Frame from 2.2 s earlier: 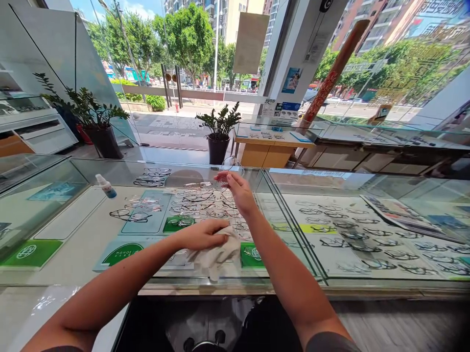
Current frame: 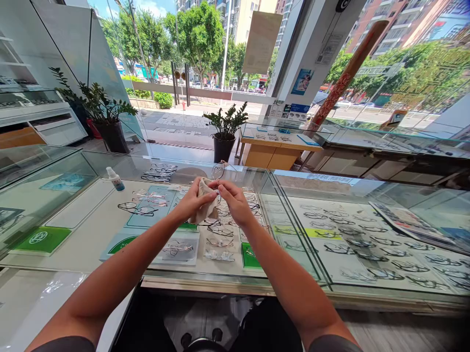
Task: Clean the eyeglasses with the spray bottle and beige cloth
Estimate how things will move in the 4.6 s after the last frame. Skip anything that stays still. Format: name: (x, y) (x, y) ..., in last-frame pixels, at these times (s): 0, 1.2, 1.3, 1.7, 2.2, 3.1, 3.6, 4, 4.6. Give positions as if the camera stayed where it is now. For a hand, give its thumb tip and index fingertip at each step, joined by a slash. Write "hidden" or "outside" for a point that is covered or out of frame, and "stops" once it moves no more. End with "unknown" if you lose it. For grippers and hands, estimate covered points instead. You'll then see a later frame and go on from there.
beige cleaning cloth: (206, 199) (206, 202) (206, 202) (210, 209) (212, 204) (203, 196) (205, 205) (210, 204) (213, 207)
thin wire-frame eyeglasses: (217, 177) (218, 179) (218, 179) (216, 178) (218, 178) (204, 173) (203, 172) (215, 178) (217, 178)
left hand: (218, 193)/(209, 187) (217, 192)/(197, 185) (216, 192)/(195, 185) (218, 192)/(218, 191) (223, 197)/(223, 194) (211, 185)/(208, 189) (211, 185)/(207, 193) (218, 193)/(213, 202) (221, 199)/(220, 202)
right hand: (218, 185)/(209, 188) (217, 185)/(206, 190) (217, 186)/(206, 190) (217, 186)/(206, 193) (220, 184)/(210, 184) (212, 192)/(215, 195) (221, 189)/(221, 194) (222, 188)/(218, 190) (221, 186)/(216, 188)

